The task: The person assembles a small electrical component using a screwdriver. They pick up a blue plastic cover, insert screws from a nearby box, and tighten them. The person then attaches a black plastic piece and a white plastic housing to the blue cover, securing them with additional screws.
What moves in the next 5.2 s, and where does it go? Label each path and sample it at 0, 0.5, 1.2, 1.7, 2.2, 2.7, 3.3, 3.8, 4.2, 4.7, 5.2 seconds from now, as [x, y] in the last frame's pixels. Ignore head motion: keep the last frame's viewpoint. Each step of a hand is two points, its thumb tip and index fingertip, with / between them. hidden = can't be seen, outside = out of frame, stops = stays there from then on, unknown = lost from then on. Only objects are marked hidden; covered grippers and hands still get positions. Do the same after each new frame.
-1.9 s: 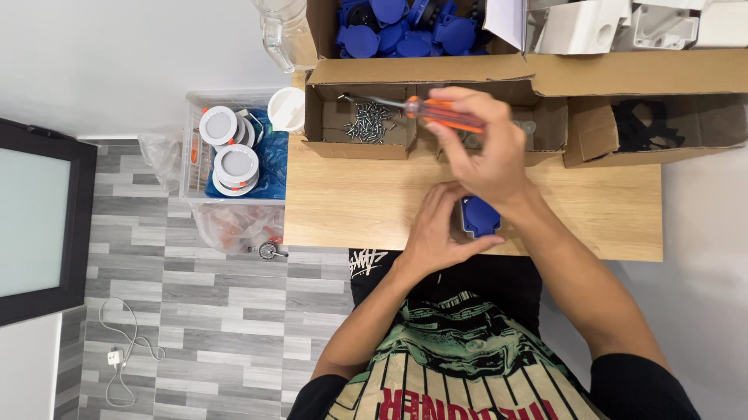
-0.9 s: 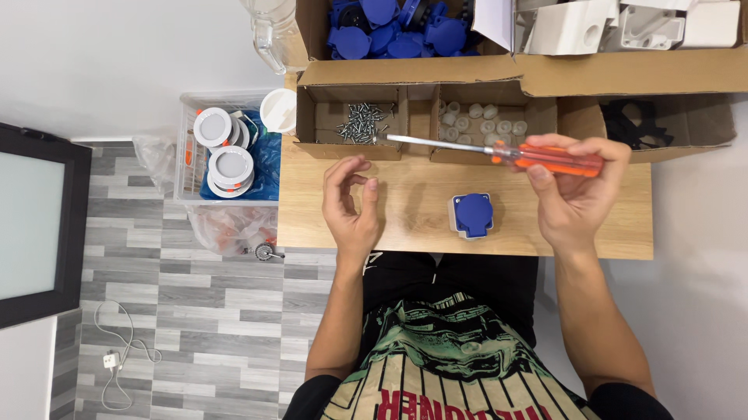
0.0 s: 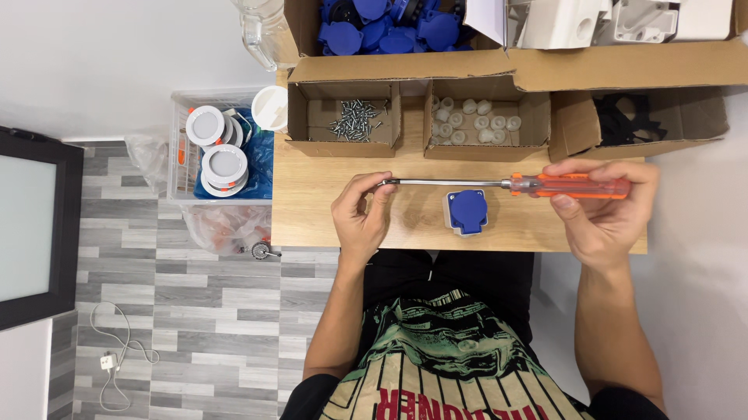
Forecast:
orange-handled screwdriver: [512, 183] [531, 192] [599, 206] [560, 200] [552, 198] [551, 203] [541, 195] [546, 193] [542, 199] [546, 198] [540, 202]
small metal screw: [383, 182] [407, 197] [502, 216] [498, 210] [494, 212] [496, 211] hidden hidden hidden hidden hidden
left hand: [392, 185]/[389, 175] [413, 202]/[416, 195] [483, 235]/[485, 195] [489, 239]/[483, 195] stops
right hand: [561, 194]/[601, 179] [574, 204]/[611, 187] [633, 208]/[705, 157] [587, 213]/[610, 156] [515, 209]/[577, 158] [592, 213]/[563, 157] [511, 208]/[554, 151] [538, 195]/[562, 152] [520, 220]/[554, 160] [543, 210]/[566, 166] [531, 230]/[546, 169]

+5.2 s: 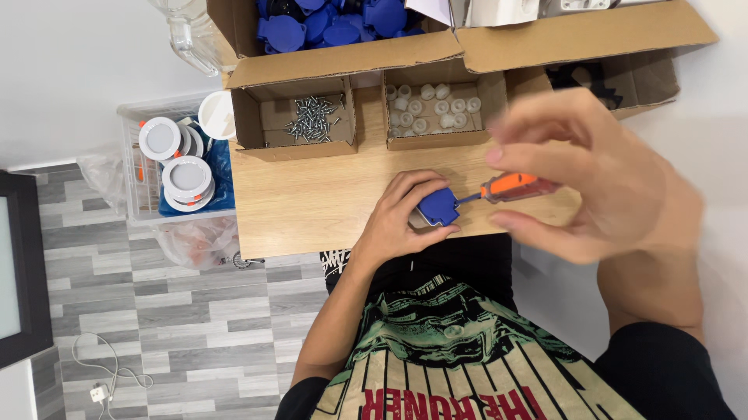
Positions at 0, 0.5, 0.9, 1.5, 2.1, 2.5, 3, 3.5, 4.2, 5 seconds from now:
orange-handled screwdriver: [497, 190] [500, 186] [495, 192] [500, 190] [500, 191] [498, 185] [497, 192] [495, 200] [494, 195] [542, 176]
right hand: [492, 219]/[497, 157] [482, 202]/[506, 155] [476, 216]/[494, 164] [459, 198]/[504, 142] [528, 197]/[490, 166] [459, 201]/[502, 141] [526, 199]/[486, 169] [456, 200]/[495, 167] [500, 220]/[491, 185] [573, 195]/[656, 130]

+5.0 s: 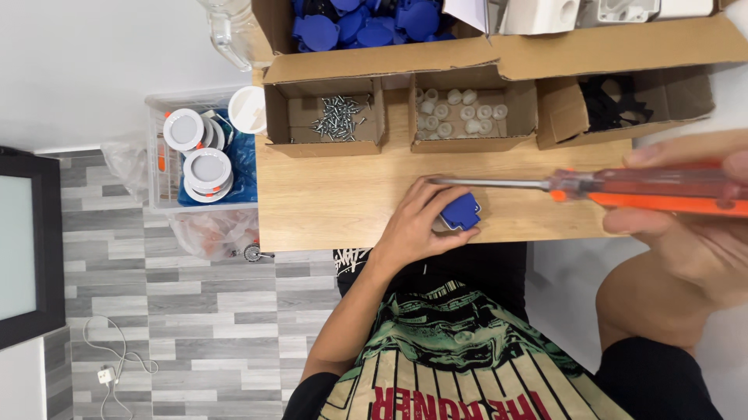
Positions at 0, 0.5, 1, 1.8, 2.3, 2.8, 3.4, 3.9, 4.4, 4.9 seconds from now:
orange-handled screwdriver: [573, 186] [395, 102] [399, 101] [526, 192] [531, 201] [555, 210] [590, 220] [543, 201] [536, 193] [533, 196]
small metal screw: hidden hidden [337, 96] [394, 182] [395, 191] [417, 205] [478, 220] [475, 210] stops
left hand: [478, 232]/[468, 190] [479, 231]/[468, 187] [478, 234]/[467, 187] [399, 190]/[388, 169] [401, 197]/[398, 188] [419, 212]/[419, 206] [469, 222]/[465, 186] [473, 231]/[460, 182] [458, 229]/[465, 177] [459, 228]/[464, 178]
right hand: [604, 207]/[697, 145] [404, 116]/[408, 100] [409, 114]/[416, 98] [575, 203]/[614, 188] [579, 212]/[620, 199] [603, 228]/[645, 219] [633, 232]/[736, 186] [559, 210]/[604, 156] [515, 190]/[567, 134] [571, 201]/[536, 142]

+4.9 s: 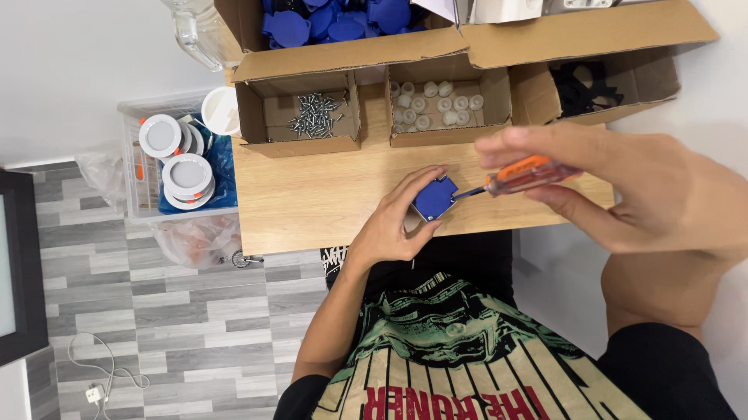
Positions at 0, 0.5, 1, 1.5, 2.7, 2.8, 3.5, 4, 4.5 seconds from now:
right hand: [543, 185]/[504, 127] [461, 201]/[517, 139] [501, 201]/[515, 147] [504, 200]/[492, 142] [495, 211]/[507, 154] [479, 201]/[504, 149] [507, 202]/[505, 150] [530, 199]/[491, 170] [451, 204]/[504, 145]

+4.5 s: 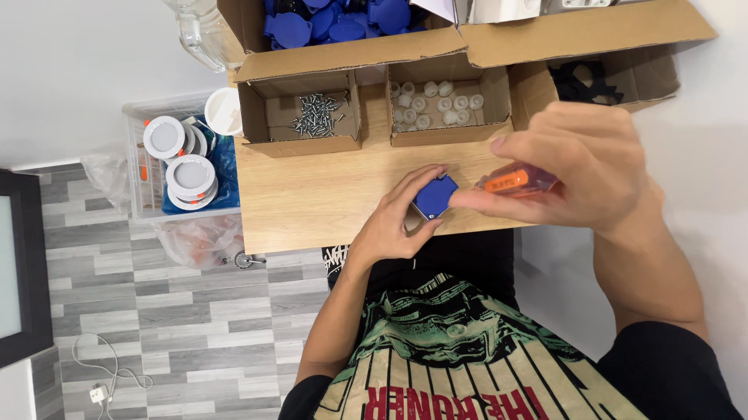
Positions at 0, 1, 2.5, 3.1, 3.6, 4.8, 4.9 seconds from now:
orange-handled screwdriver: [493, 187] [485, 183] [487, 168] [521, 167] [513, 172] [504, 173] [504, 173]
left hand: [440, 219]/[442, 169] [443, 221]/[441, 170] [455, 227]/[434, 172] [448, 225]/[430, 168] [446, 210]/[428, 167] [430, 212]/[415, 167] [431, 218]/[422, 179]
right hand: [449, 202]/[501, 144] [464, 206]/[484, 143] [473, 186]/[479, 166] [512, 175]/[512, 158] [492, 174]/[495, 160] [449, 225]/[448, 176] [457, 224]/[449, 158]

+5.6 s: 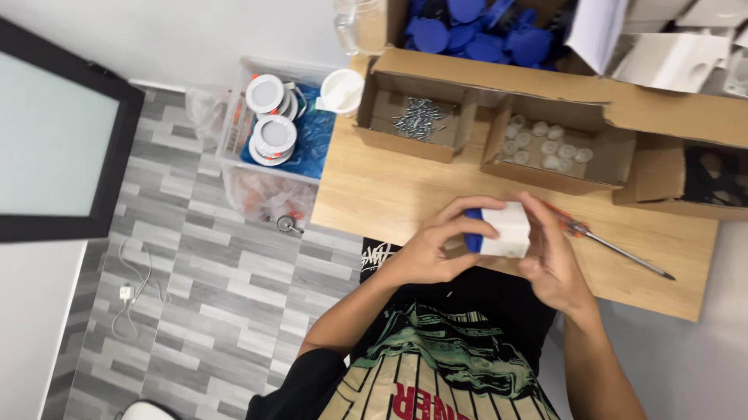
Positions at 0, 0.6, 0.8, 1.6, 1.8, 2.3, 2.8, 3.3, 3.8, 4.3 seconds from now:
white socket housing with blue cover: [497, 230] [426, 218] [304, 150] hidden hidden hidden hidden hidden hidden hidden
blue cover with black insert: hidden hidden hidden hidden hidden hidden outside [472, 150] [477, 216] [485, 218]
left hand: [489, 256]/[499, 231] [432, 245]/[426, 195] [331, 170]/[296, 128] [285, 107]/[279, 101] [263, 25]/[257, 15] [465, 6]/outside [468, 10]/outside [491, 176]/[490, 114] [497, 230]/[484, 200] [508, 234]/[488, 204]
right hand: [513, 267]/[526, 195] [488, 252]/[498, 217] [493, 250]/[501, 223] [497, 244]/[488, 234] [497, 247]/[488, 237] [502, 248]/[496, 237] [505, 249]/[501, 238] [684, 203]/[686, 186] [680, 161]/[709, 135] [675, 171]/[687, 161]

